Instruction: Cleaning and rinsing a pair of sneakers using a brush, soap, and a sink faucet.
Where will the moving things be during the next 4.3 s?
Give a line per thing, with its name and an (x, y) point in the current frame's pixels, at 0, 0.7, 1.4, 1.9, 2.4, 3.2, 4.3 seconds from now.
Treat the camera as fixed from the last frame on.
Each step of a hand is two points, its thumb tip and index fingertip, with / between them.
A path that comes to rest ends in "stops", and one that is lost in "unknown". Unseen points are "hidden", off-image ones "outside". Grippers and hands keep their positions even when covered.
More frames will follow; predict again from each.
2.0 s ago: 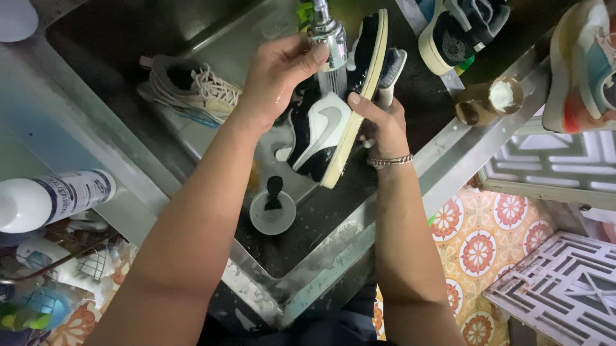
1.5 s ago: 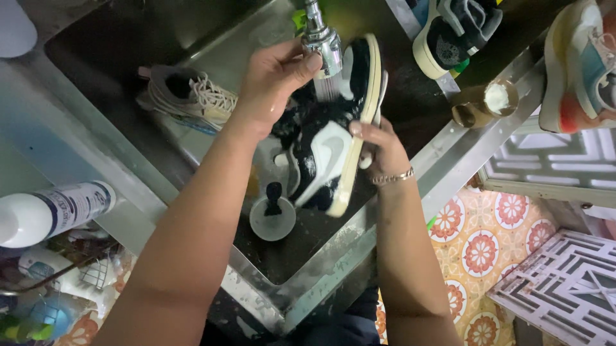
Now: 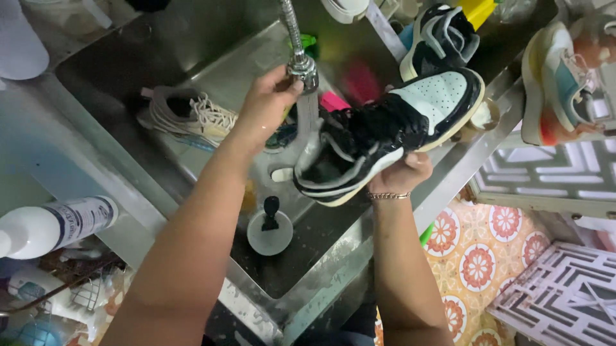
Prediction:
black and white sneaker with grey swoosh: (387, 135) (394, 135) (367, 127) (349, 130) (309, 157) (207, 100) (230, 133)
long blue paintbrush: hidden hidden (260, 148) (260, 148) hidden hidden outside
white-handled scrub brush: hidden hidden hidden hidden (360, 132) (333, 153) (333, 153)
chrome flexible faucet with spray head: (302, 71) (301, 71) (284, 75) stops
left hand: (302, 83)/(308, 73) (296, 87)/(304, 76) (191, 3)/outside (276, 146)/(266, 171) (246, 193)/(268, 186) (240, 140)/(167, 98) (186, 128)/(221, 138)
right hand: (408, 158)/(402, 99) (421, 153)/(407, 91) (390, 144)/(380, 114) (387, 126)/(361, 106) (373, 135)/(353, 128) (282, 140)/(278, 122) outside

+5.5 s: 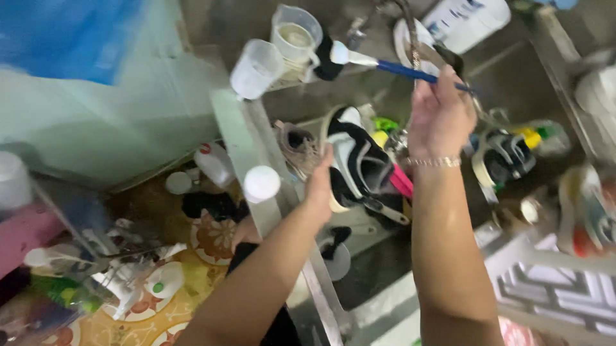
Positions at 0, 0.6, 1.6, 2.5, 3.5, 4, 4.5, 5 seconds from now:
black and white sneaker with grey swoosh: (356, 161) (362, 147) (369, 150) (369, 144) (331, 155) (332, 151) (347, 152) (365, 162)
long blue paintbrush: (402, 70) (472, 220) (484, 237) (459, 237) (294, 42) (317, 39) (419, 72) (435, 208)
left hand: (329, 146)/(343, 155) (337, 143)/(354, 143) (343, 146)/(362, 149) (342, 149)/(353, 147) (317, 144)/(329, 148) (316, 144)/(330, 146) (320, 148)/(340, 147) (335, 152)/(363, 163)
right hand: (452, 70)/(447, 77) (476, 220)/(495, 222) (492, 241)/(510, 249) (482, 243)/(487, 251) (292, 24)/(305, 23) (317, 25)/(329, 25) (468, 70)/(460, 76) (456, 221)/(465, 225)

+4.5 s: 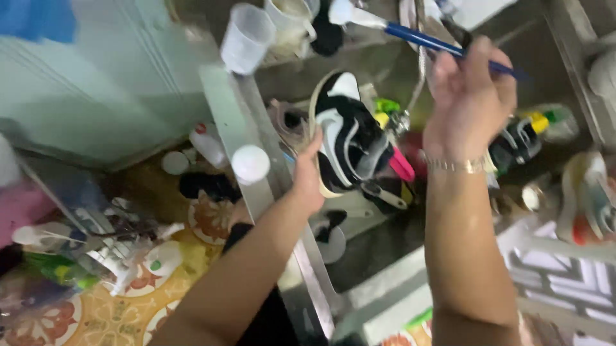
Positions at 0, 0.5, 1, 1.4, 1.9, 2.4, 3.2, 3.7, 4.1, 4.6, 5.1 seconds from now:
black and white sneaker with grey swoosh: (346, 135) (366, 146) (367, 146) (372, 140) (374, 137) (378, 138) (352, 142) (341, 143) (345, 145) (367, 145) (369, 154)
long blue paintbrush: (428, 42) (434, 195) (428, 201) (437, 222) (459, 247) (480, 259) (357, 14) (281, 13) (325, 8) (486, 99) (449, 219)
small translucent measuring cup: (246, 38) (246, 38) (246, 38) (246, 38) (246, 38) (246, 38) (246, 38) (249, 46) (241, 37) (252, 59) (252, 59)
left hand: (318, 129)/(339, 130) (334, 135)/(363, 147) (331, 136)/(364, 148) (337, 133)/(365, 137) (344, 141)/(356, 147) (349, 146)/(354, 156) (362, 169)/(351, 136) (359, 163)/(345, 136) (362, 158)/(340, 134) (343, 145)/(349, 146) (336, 142)/(365, 154)
right hand: (485, 43)/(475, 51) (459, 211)/(469, 216) (451, 218)/(460, 222) (470, 232)/(479, 236) (488, 247)/(496, 255) (499, 261)/(513, 279) (354, 8)/(374, 9) outside outside (546, 114)/(538, 132) (476, 240)/(489, 245)

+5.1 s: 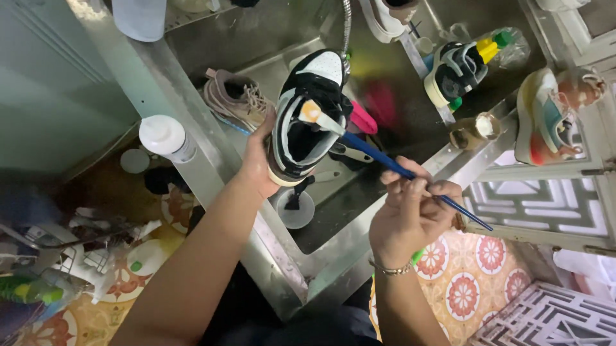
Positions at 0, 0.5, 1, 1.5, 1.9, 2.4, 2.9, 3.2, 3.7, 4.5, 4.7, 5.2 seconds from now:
black and white sneaker with grey swoosh: (308, 115) (315, 115) (309, 108) (313, 102) (315, 105) (314, 104) (313, 102) (311, 101) (298, 89) (288, 129) (283, 128) (281, 126)
long blue paintbrush: (393, 165) (381, 164) (370, 197) (392, 207) (408, 206) (400, 218) (412, 226) (417, 219) (429, 200) outside outside outside
small translucent measuring cup: (140, 17) (140, 17) (140, 17) (140, 17) (140, 17) (140, 17) (140, 17) (140, 17) (140, 17) (104, 6) (121, 13) (106, 0)
left hand: (269, 109)/(304, 116) (271, 111)/(310, 119) (266, 109)/(302, 110) (267, 107)/(301, 107) (271, 107)/(308, 107) (271, 108)/(306, 108) (272, 115)/(294, 114) (271, 117)/(283, 118) (270, 110)/(277, 110) (301, 152)/(288, 116) (301, 148)/(286, 113) (298, 148)/(285, 111)
right hand: (420, 181)/(435, 183) (412, 175)/(421, 179) (396, 207)/(411, 217) (416, 220)/(434, 228) (420, 221)/(441, 236) (419, 232)/(444, 244) (410, 231)/(438, 237) (426, 217)/(447, 224) (443, 198)/(457, 211) outside outside outside

